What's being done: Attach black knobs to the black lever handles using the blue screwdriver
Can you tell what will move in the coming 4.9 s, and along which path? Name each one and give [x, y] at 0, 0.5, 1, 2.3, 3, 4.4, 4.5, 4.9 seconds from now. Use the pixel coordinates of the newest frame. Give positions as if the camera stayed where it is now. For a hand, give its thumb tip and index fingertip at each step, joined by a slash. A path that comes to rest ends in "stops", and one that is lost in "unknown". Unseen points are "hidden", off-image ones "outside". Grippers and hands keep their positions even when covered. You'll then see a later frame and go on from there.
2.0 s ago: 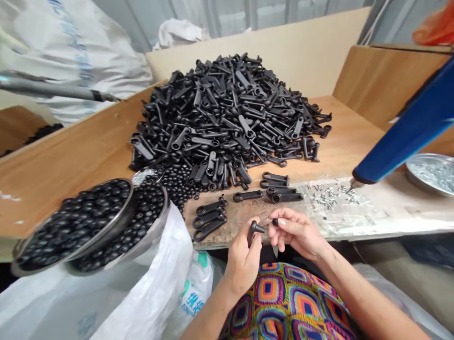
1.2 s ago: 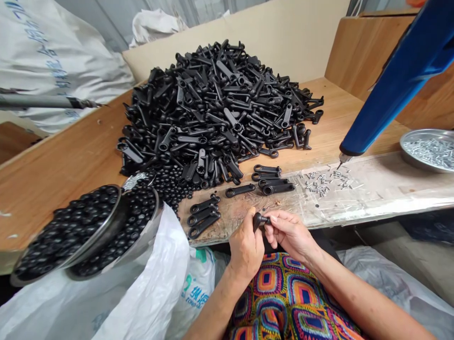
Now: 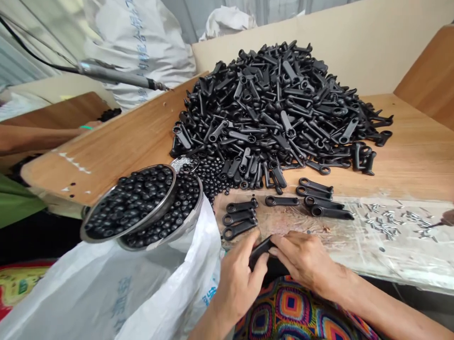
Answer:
black lever handle: [260, 250] [249, 230] [252, 227] [246, 229] stops
black lever handle: [282, 201] [282, 201] [284, 202] [246, 267] [284, 239] [291, 241] stops
small black knob: hidden hidden hidden hidden [322, 243] [317, 250] [316, 251] [307, 245]
left hand: [261, 255]/[263, 236] [249, 236]/[250, 219] [251, 238]/[251, 218] [245, 277]/[257, 268] [295, 247]/[294, 231] [295, 250]/[293, 229] stops
right hand: [277, 249]/[275, 248] [267, 218]/[266, 215] [308, 206]/[303, 213] [213, 208]/[214, 210] [328, 250]/[314, 241] [315, 258]/[309, 251] [313, 260]/[308, 251] [309, 252]/[304, 249]

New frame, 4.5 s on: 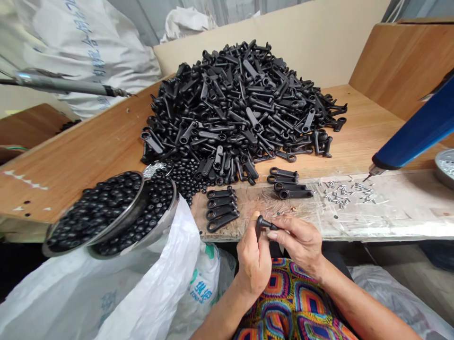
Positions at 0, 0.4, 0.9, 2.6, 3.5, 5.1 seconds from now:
black lever handle: [223, 221] [223, 221] [223, 221] [262, 212] hidden [259, 213]
black lever handle: [260, 225] [261, 224] [237, 236] [269, 219] hidden [256, 226]
black lever handle: [283, 172] [283, 172] [283, 172] hidden [240, 224] [277, 237]
group of three black handles with knobs: [222, 203] [222, 203] [222, 203] [253, 194] [258, 193] [258, 193]
left hand: [260, 232]/[257, 213] [262, 232]/[261, 215] [238, 240]/[238, 221] [270, 224]/[269, 201] [212, 231]/[243, 237] [292, 241]/[292, 231]
right hand: [272, 234]/[268, 228] [270, 229]/[268, 228] [247, 233]/[251, 234] [263, 181]/[261, 180] [250, 204]/[253, 212] [303, 238]/[293, 229]

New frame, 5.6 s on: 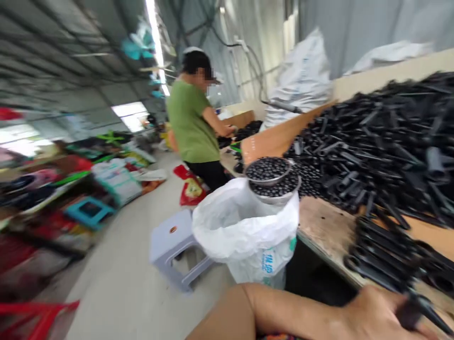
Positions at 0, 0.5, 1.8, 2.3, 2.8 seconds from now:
black lever handle: [415, 311] [386, 292] [388, 276] [333, 211] [336, 212]
left hand: outside [394, 307]/[408, 291] [375, 273]/[382, 255] [334, 221]/[339, 220] [331, 212]/[335, 215]

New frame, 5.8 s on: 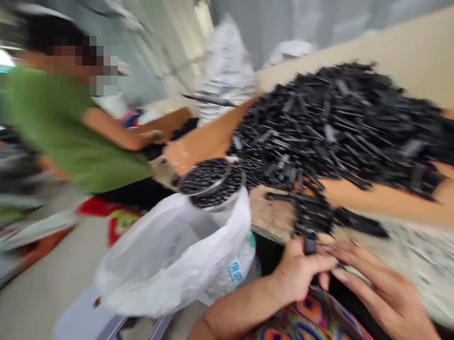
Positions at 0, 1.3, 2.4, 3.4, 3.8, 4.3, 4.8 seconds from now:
black lever handle: [310, 243] hidden [347, 271] [276, 207] [280, 202] [277, 204] [277, 204]
black lever handle: [358, 216] [358, 216] [358, 216] [358, 216] [339, 211] [361, 208] [268, 243]
small black knob: hidden [409, 286] [368, 274] hidden hidden hidden hidden
right hand: [336, 271]/[320, 253] [418, 295]/[396, 274] [374, 274]/[360, 269] [286, 203]/[289, 208] [331, 196]/[332, 198] [378, 208]/[379, 215] [264, 213]/[270, 218]

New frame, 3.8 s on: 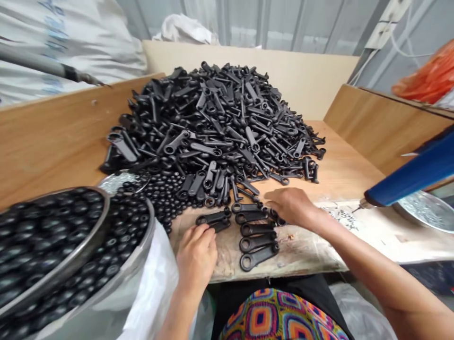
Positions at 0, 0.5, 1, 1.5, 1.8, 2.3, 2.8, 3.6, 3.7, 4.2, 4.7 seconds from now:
black lever handle: [273, 212] [284, 201] [212, 302] [205, 293] [206, 294] [214, 297] [194, 302] [281, 283] [281, 286] [294, 281] [297, 280]
left hand: [211, 234]/[215, 231] [236, 269]/[243, 264] [211, 297]/[222, 296] [197, 289]/[209, 271] [203, 289]/[212, 269] [218, 291]/[225, 272] [194, 281]/[209, 274] [323, 314]/[297, 281] [316, 307]/[299, 277] [300, 291]/[297, 257] [296, 294]/[295, 256]
right hand: [268, 204]/[267, 204] [298, 201]/[298, 205] [197, 272]/[209, 273] [198, 209]/[199, 210] [195, 209]/[198, 208] [200, 210]/[202, 209] [193, 242]/[190, 240] [310, 307]/[293, 294] [315, 303]/[300, 293] [328, 292]/[317, 284] [320, 289]/[311, 280]

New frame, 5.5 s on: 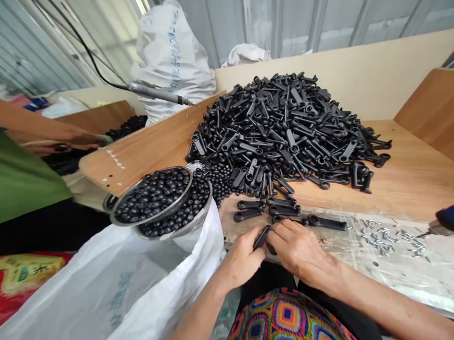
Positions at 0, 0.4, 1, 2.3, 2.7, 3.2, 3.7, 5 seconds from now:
black lever handle: [262, 237] [246, 219] stops
black lever handle: [326, 223] [326, 223] [325, 219] [236, 254] [239, 251] [308, 251] [323, 257] [246, 224]
small black knob: hidden hidden hidden hidden [264, 205] [333, 261] [354, 271] hidden
left hand: [259, 249]/[270, 227] [242, 226]/[249, 223] [250, 237]/[256, 233] [234, 252]/[246, 245] [245, 238]/[250, 227] [312, 259]/[315, 240] [330, 266]/[325, 238] [239, 229]/[246, 228]
right hand: [277, 241]/[274, 247] [260, 217]/[260, 218] [343, 218]/[342, 224] unknown

